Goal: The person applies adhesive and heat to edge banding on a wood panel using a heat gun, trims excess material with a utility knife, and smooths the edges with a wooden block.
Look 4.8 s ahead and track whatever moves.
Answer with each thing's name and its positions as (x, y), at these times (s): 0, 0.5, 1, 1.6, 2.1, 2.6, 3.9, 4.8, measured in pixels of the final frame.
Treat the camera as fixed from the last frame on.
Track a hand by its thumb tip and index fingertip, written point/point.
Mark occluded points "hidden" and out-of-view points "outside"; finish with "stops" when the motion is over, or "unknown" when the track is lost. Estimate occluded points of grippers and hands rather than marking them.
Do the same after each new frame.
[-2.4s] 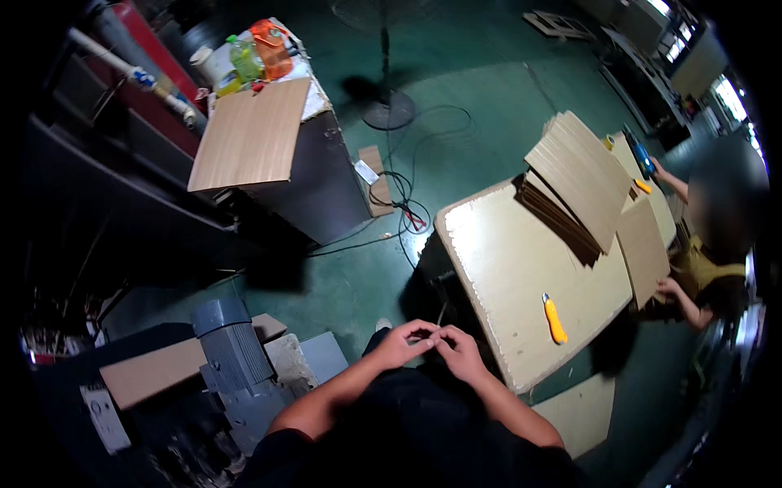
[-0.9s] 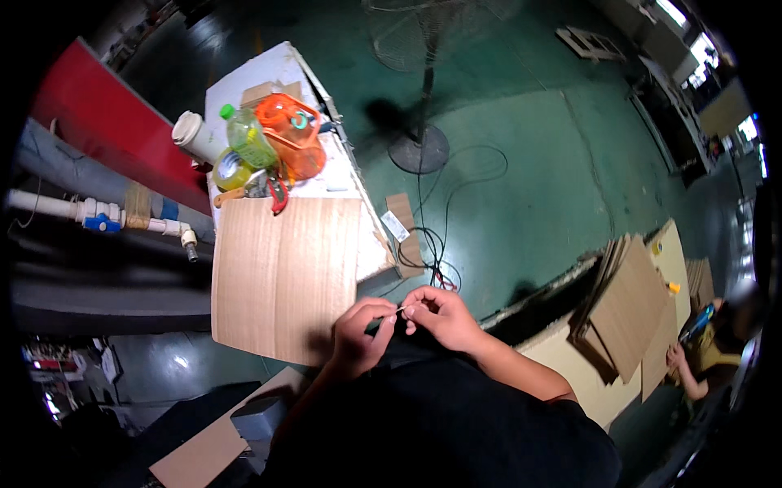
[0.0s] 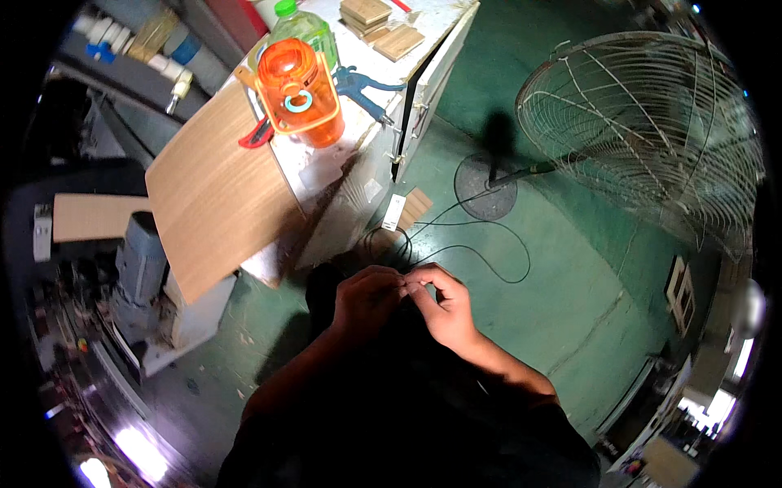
gray cabinet door: (430, 98) (430, 98) (430, 98) (449, 135) (469, 139) (473, 130) (483, 106) (483, 106)
thin scrap of edge banding: (404, 284) (413, 272) (431, 233) (417, 161) (433, 167) (428, 168) (420, 162) (413, 157)
left hand: (400, 292)/(399, 284) (417, 273)/(415, 270) (419, 225)/(418, 226) (408, 156)/(405, 156) (424, 166)/(419, 167) (419, 167)/(418, 167) (417, 159)/(411, 161) (404, 158)/(403, 158)
right hand: (411, 286)/(406, 283) (427, 283)/(418, 269) (446, 175)/(447, 151) (465, 124)/(463, 121) (468, 144)/(489, 118) (465, 150)/(492, 128) (399, 49)/(394, 38) (376, 50)/(376, 29)

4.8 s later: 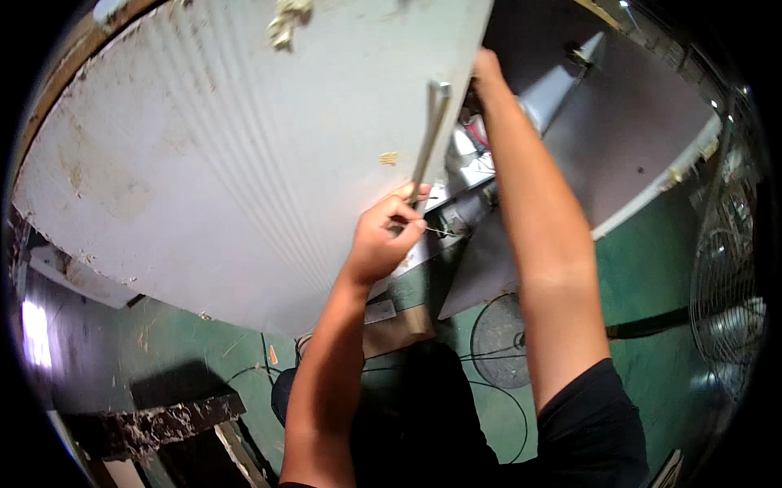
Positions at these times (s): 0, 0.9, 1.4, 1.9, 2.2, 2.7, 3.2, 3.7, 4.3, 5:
blue heat gun with black cord: hidden (533, 257) (553, 420) (629, 467) (624, 472) (447, 474) (81, 322) (112, 270) (65, 326) (68, 355)
gray cabinet door: (605, 159) (605, 159) (605, 159) (622, 137) (553, 79) (538, 5) hidden hidden hidden hidden
thin scrap of edge banding: (436, 231) (430, 215) (478, 213) (651, 278) hidden hidden hidden hidden hidden hidden
left hand: (420, 224)/(416, 223) (416, 214)/(414, 210) (444, 200)/(436, 193) (640, 237)/(639, 232) (566, 160)/(557, 152) (345, 339)/(335, 340) (55, 388)/(57, 381) (73, 425)/(69, 418) unknown
right hand: (451, 34)/(464, 17) (516, 388)/(529, 291) outside/(583, 436) unknown

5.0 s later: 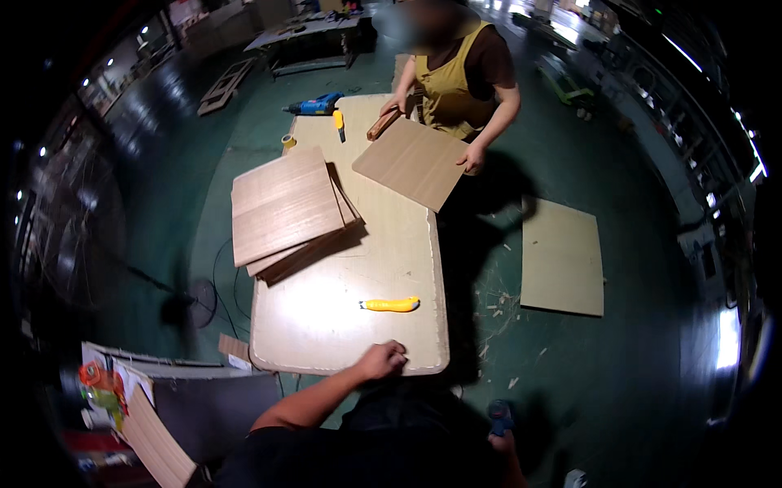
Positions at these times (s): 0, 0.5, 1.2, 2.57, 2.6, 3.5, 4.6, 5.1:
blue heat gun with black cord: (500, 417) (448, 347) (375, 319) hidden hidden hidden hidden hidden
left hand: (402, 356)/(402, 352) (339, 365)/(334, 361) (296, 335)/(296, 330) (489, 266)/(485, 271) (495, 253)/(491, 257) (503, 119)/(502, 123) (432, 61)/(431, 64) (391, 60)/(392, 63)
right hand: (489, 434)/(494, 430) (473, 380)/(470, 356) (402, 350)/(395, 330) (573, 301)/(571, 307) (577, 288)/(575, 294) (574, 127)/(573, 130) (464, 41)/(464, 44) (437, 35)/(438, 37)

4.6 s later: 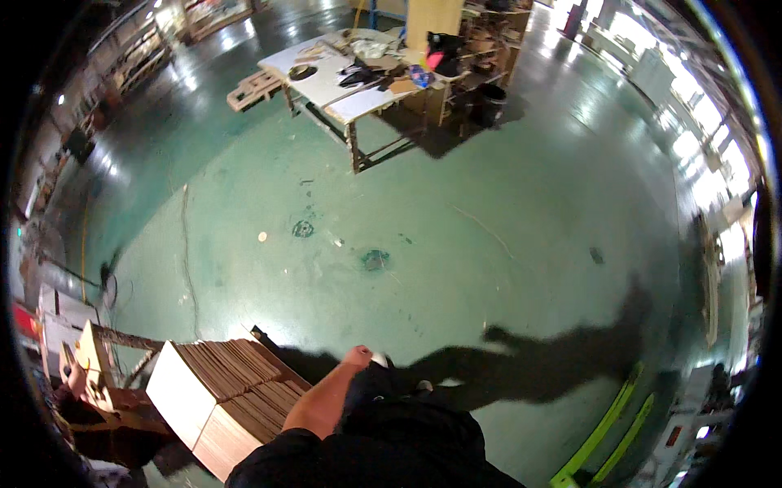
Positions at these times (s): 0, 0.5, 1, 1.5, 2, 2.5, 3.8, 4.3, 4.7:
long wooden block: (308, 59) (308, 59) (308, 59) (308, 59) (308, 59) (285, 66) (229, 249) (303, 394) (346, 478)
left hand: (373, 355)/(370, 357) (323, 273)/(322, 280) (267, 209)/(270, 213) (247, 173)/(248, 178) (223, 108)/(224, 112) (238, 133)/(240, 139) (349, 221)/(352, 224) (404, 313)/(406, 310) outside
right hand: (487, 396)/(486, 392) (462, 313)/(463, 317) (382, 195)/(384, 201) (300, 108)/(302, 112) (295, 70)/(295, 70) (284, 69)/(289, 69) (232, 242)/(230, 251) (303, 372)/(300, 379) (343, 469)/(344, 468)

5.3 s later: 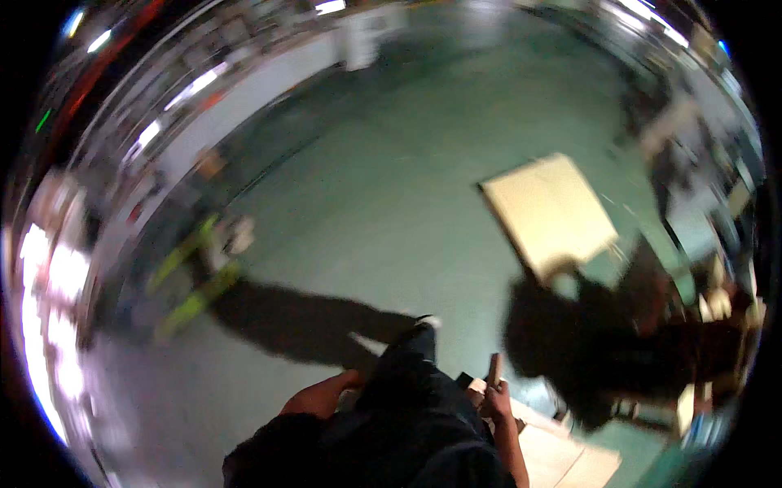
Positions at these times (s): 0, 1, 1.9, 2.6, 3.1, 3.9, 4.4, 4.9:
long wooden block: (495, 375) (613, 318) (642, 242) (690, 261) (712, 283) (718, 288) (723, 285) (721, 282)
left hand: (365, 385)/(361, 386) (494, 264)/(487, 269) (614, 207)/(613, 209) (650, 189)/(650, 191) (706, 225)/(705, 225) (726, 259)/(729, 267) (724, 258)/(724, 269) (728, 247)/(731, 257)
right hand: (486, 388)/(492, 379) (606, 322)/(609, 328) (639, 242)/(640, 250) (686, 255)/(688, 265) (708, 275)/(710, 285) (714, 280)/(719, 288) (720, 276)/(725, 283) (727, 254)/(724, 254)

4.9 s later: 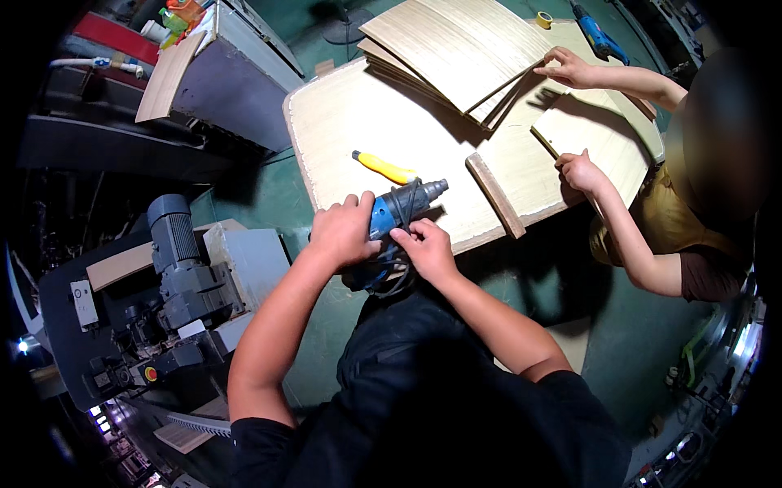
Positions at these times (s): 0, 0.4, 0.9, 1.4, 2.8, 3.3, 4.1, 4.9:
blue heat gun with black cord: (389, 215) (365, 247) (283, 224) (249, 217) (195, 173) (316, 206) (350, 202) (346, 217)
left hand: (373, 245)/(364, 206) (349, 277)/(344, 230) (304, 241)/(279, 208) (265, 229)/(245, 199) (186, 175)/(188, 152) (324, 205)/(317, 197) (347, 200)/(325, 175) (388, 337)/(369, 331)
right hand: (395, 232)/(411, 241) (430, 241)/(424, 253) (455, 261)/(444, 271) (489, 316)/(485, 324) (519, 389)/(521, 388) (505, 381)/(504, 376) (476, 375)/(475, 374) (533, 368)/(532, 370)

